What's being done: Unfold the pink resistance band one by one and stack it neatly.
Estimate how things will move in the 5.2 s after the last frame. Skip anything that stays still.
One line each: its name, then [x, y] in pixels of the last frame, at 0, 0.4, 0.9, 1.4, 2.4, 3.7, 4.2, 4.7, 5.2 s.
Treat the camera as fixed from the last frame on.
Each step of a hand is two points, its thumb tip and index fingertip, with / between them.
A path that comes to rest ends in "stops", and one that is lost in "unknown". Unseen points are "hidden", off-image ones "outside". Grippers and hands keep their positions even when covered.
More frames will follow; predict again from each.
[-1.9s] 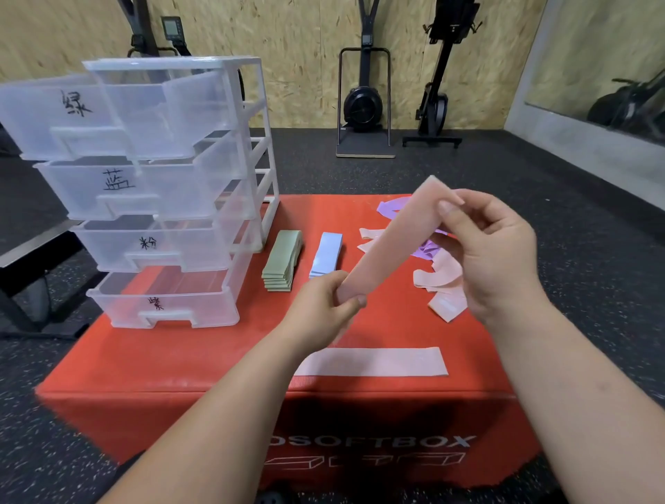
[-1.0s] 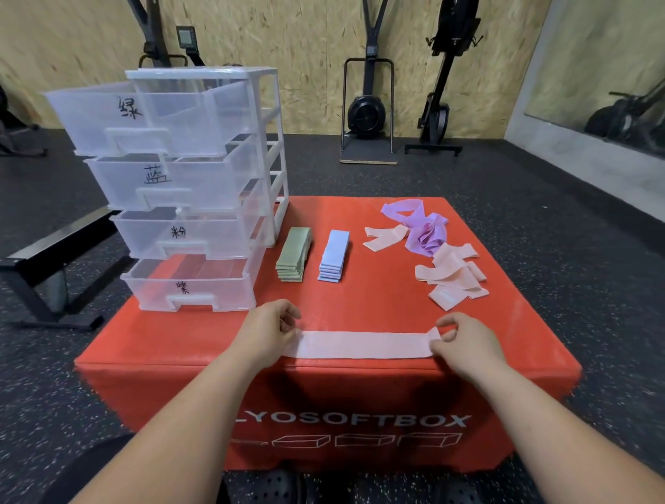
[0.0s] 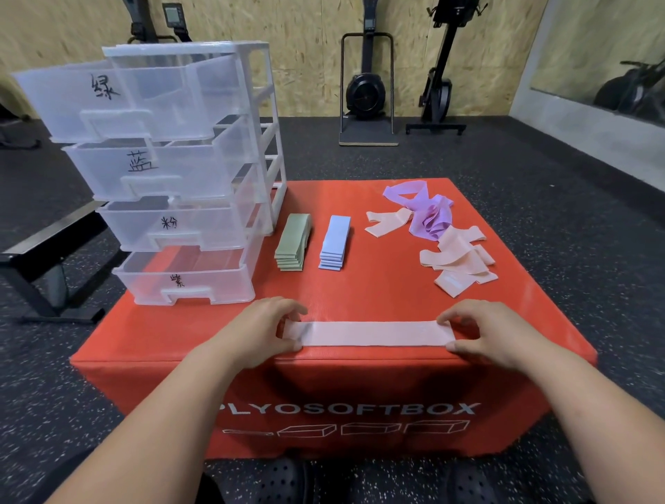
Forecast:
pink resistance band: [369, 334] [380, 331] [380, 322] [380, 322] [380, 322] [380, 322] [380, 322] hidden hidden
pink resistance band: [458, 277] [458, 277] [452, 268] [414, 247] [392, 253] [382, 279] [374, 297] [374, 331] [376, 330]
left hand: [301, 345]/[307, 310] [322, 332]/[323, 303] [380, 305]/[383, 286] [377, 269]/[380, 258] [392, 248]/[391, 244] [316, 276]/[312, 281] [300, 288]/[296, 284] [294, 319]/[294, 314] [306, 343]/[318, 312]
right hand: [450, 352]/[439, 324] [442, 334]/[439, 314] [450, 280]/[451, 285] [447, 228]/[441, 229] [406, 246]/[405, 215] [438, 294]/[431, 275] [445, 296]/[444, 279] [443, 335]/[438, 313] [446, 354]/[429, 317]

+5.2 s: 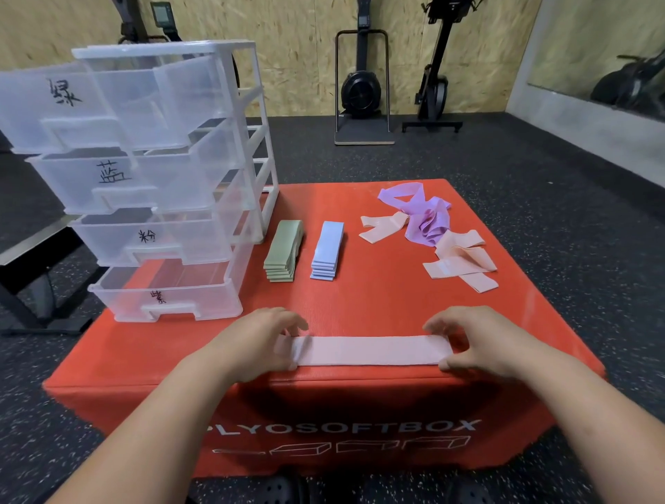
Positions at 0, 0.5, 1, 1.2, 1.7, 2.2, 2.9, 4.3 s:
pink resistance band: [369, 350] [370, 349] [378, 339] [378, 339] [378, 339] [378, 339] [378, 339] hidden
pink resistance band: [457, 266] [457, 266] [457, 266] [457, 266] [395, 272] [378, 281] [379, 295] [370, 348]
left hand: [295, 363]/[308, 328] [300, 364]/[311, 325] [365, 316]/[369, 295] [375, 306]/[377, 289] [369, 268]/[372, 272] [352, 260]/[359, 259] [303, 278]/[304, 276] [291, 333]/[296, 306]
right hand: [444, 373]/[427, 332] [443, 368]/[426, 329] [420, 296]/[423, 274] [415, 290]/[426, 271] [383, 291]/[367, 280] [397, 293]/[396, 281] [445, 292]/[443, 275] [439, 349]/[438, 327]

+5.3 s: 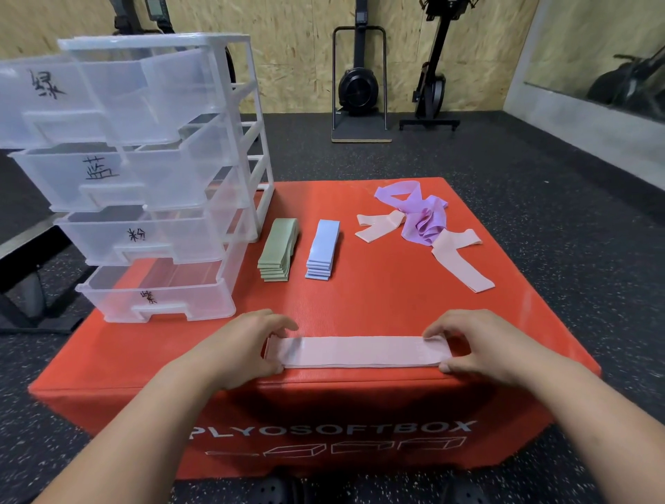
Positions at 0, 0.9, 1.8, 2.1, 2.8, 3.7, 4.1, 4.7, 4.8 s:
pink resistance band: [455, 258] [454, 252] [417, 269] [399, 253] [399, 245] [370, 322] [364, 346] stops
left hand: [283, 365]/[300, 323] [390, 296]/[394, 281] [386, 263]/[393, 269] [348, 230]/[352, 231] [312, 236]/[315, 236] [281, 310]/[281, 299] [272, 341]/[278, 327] [305, 343]/[306, 311] [303, 367]/[313, 321]
right hand: [443, 372]/[426, 339] [478, 281]/[468, 269] [403, 287]/[392, 260] [429, 275]/[431, 265] [472, 237]/[472, 246] [448, 318]/[455, 302] [438, 341]/[439, 322] [431, 350]/[426, 316] [438, 368]/[423, 324]

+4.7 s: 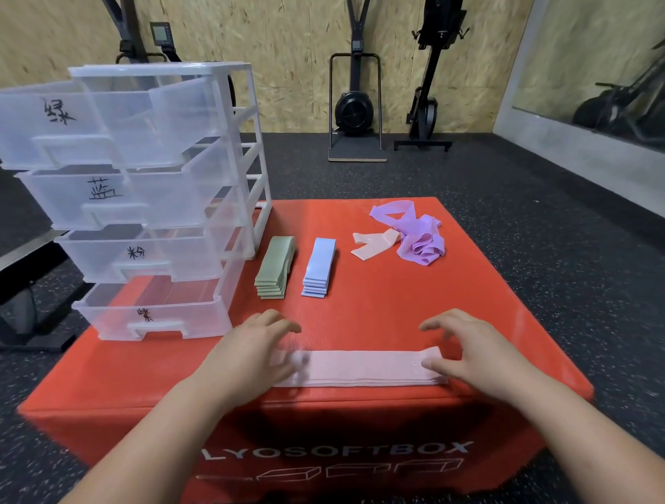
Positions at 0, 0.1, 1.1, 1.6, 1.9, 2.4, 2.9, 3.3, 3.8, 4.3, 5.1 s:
pink resistance band: [375, 244] [375, 244] [375, 244] [375, 239] [361, 226] [370, 288] [350, 272] [362, 266] [353, 292] [360, 291] [358, 352]
left hand: [300, 361]/[302, 329] [299, 386]/[309, 339] [350, 329]/[353, 304] [360, 304]/[358, 293] [351, 274]/[351, 264] [363, 269]/[360, 245] [327, 240]/[332, 241] [307, 250]/[312, 250] [282, 279]/[290, 275] [264, 282]/[276, 285] [267, 337]/[267, 341]
right hand: [426, 368]/[420, 334] [433, 387]/[417, 342] [374, 295]/[374, 275] [360, 261]/[358, 250] [381, 200]/[381, 195] [379, 268]/[377, 254] [354, 294]/[353, 285] [391, 271]/[388, 264] [413, 303]/[412, 301] [432, 287]/[424, 272] [433, 342]/[448, 348]

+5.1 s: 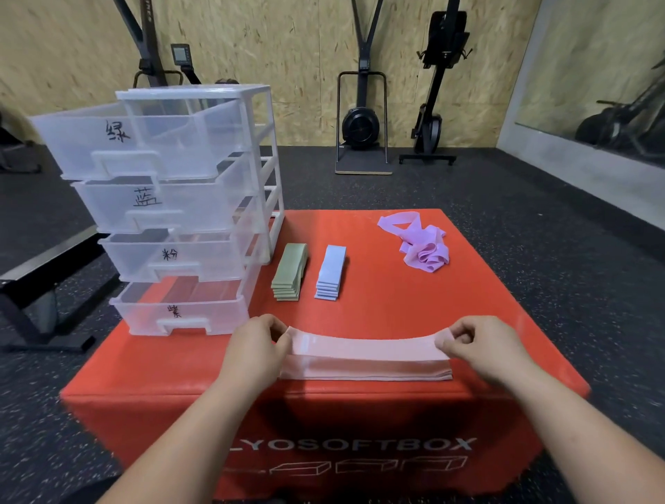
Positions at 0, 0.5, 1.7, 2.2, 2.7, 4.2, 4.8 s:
pink resistance band: [368, 349] [369, 363] [372, 363] [371, 361] hidden hidden hidden
stack of pink resistance bands: [366, 371] [366, 371] [372, 367] [371, 364] [362, 364] [319, 365] [298, 344]
left hand: [286, 333]/[286, 336] [289, 350]/[291, 331] [301, 376]/[316, 355] [309, 380]/[314, 353] [387, 311]/[374, 323] [301, 357]/[299, 352] [290, 346]/[289, 318]
right hand: [438, 341]/[452, 346] [429, 360]/[435, 339] [438, 366]/[444, 360] [438, 358]/[440, 354] [369, 350]/[385, 311] [328, 353]/[328, 324] [314, 324]/[296, 299]

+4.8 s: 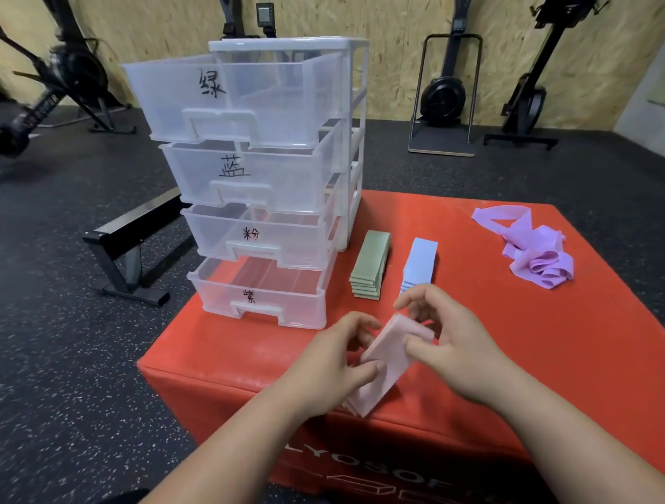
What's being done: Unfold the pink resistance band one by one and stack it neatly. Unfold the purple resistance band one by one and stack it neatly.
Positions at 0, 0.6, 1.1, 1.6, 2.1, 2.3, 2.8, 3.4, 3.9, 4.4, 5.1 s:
stack of pink resistance bands: [387, 362] [370, 339] [374, 328] [360, 340] stops
bunch of purple resistance bands: [539, 258] [539, 258] [539, 258] [539, 258] [539, 258] [539, 258] [539, 258] [554, 266] [541, 319] [529, 313] [560, 294]
left hand: [378, 364]/[380, 329] [355, 338]/[359, 334] [369, 332]/[358, 331] [465, 361]/[457, 327] [510, 347]/[505, 309] [507, 341]/[497, 307] [508, 342]/[497, 310] [503, 359]/[495, 326] [510, 356]/[494, 332] [510, 328]/[496, 300] [511, 300]/[503, 279]
right hand: [414, 345]/[397, 312] [377, 317]/[374, 310] [382, 316]/[378, 308] [492, 366]/[488, 338] [534, 311]/[547, 289] [525, 291]/[540, 281] [532, 301]/[542, 287] [537, 291]/[528, 286] [576, 375]/[568, 362] [529, 320]/[525, 296] [567, 279]/[563, 266]

